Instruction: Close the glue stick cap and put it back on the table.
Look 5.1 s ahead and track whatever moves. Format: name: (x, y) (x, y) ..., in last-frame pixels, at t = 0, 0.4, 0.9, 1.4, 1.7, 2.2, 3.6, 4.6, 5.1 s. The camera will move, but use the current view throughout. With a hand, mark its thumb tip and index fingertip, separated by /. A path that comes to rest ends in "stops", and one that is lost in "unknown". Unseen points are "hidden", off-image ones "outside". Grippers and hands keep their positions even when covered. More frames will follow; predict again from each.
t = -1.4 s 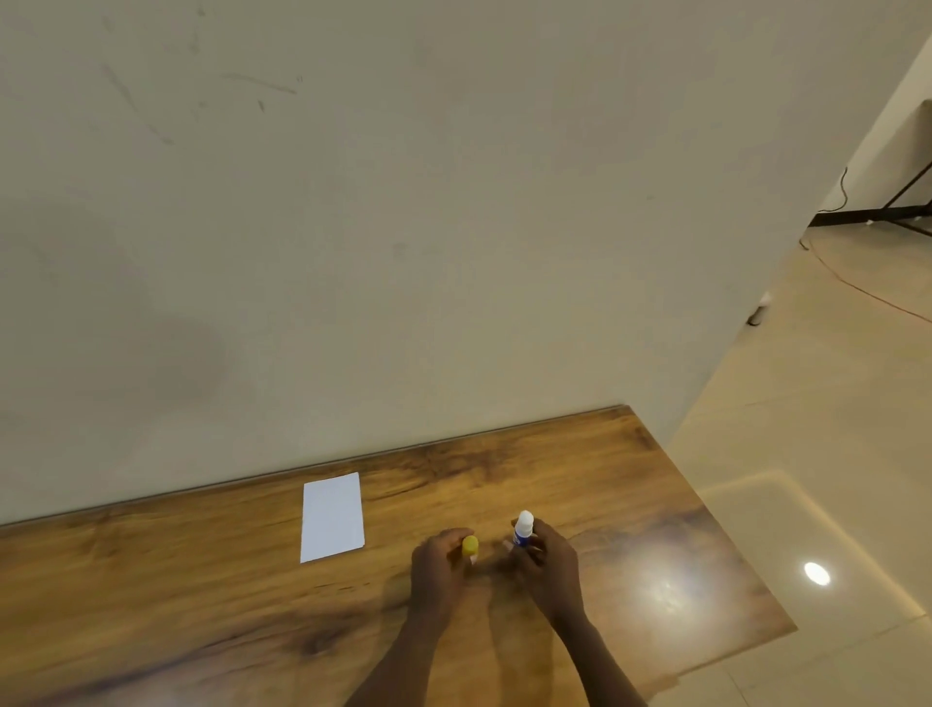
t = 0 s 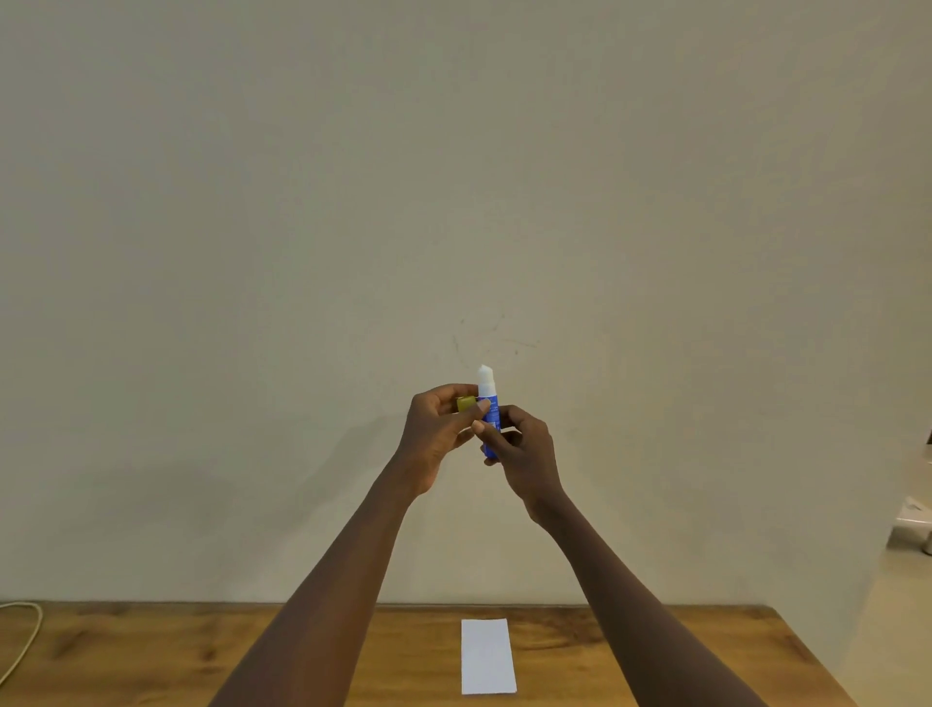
right hand: (474, 419)/(479, 415) (519, 415)/(472, 446) (497, 428)/(482, 424) (503, 440)/(492, 435) (505, 428)/(478, 439) (517, 426)/(486, 438) (521, 434)/(492, 443) (520, 430)/(478, 452) (525, 422)/(481, 435)

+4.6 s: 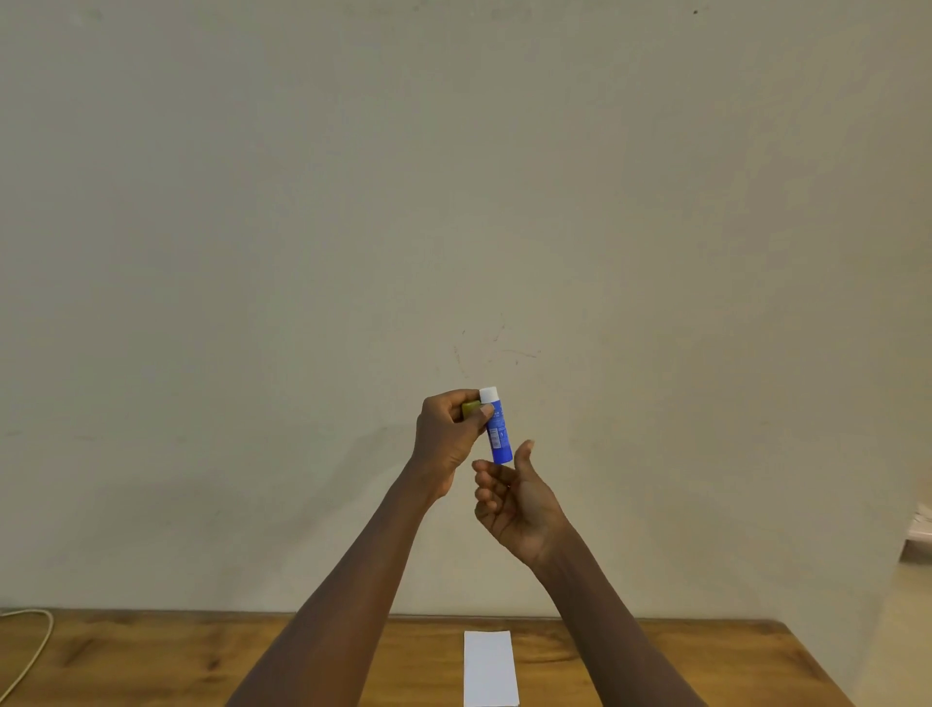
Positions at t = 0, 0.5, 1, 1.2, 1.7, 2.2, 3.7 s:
blue glue stick: (497, 427) (497, 419) (498, 424) (500, 423) (502, 427) (499, 433) (566, 567)
yellow glue stick cap: (470, 410) (469, 402) (473, 407) (475, 407) (468, 371) (485, 391) (570, 538)
left hand: (487, 407)/(484, 395) (486, 400)/(485, 390) (490, 407)/(485, 395) (494, 407)/(488, 394) (485, 373)/(478, 354) (500, 392)/(496, 376) (569, 553)/(545, 490)
right hand: (518, 439)/(476, 461) (522, 431)/(479, 444) (500, 450)/(499, 442) (501, 451)/(506, 441) (506, 455)/(509, 446) (503, 462)/(509, 453) (556, 575)/(566, 573)

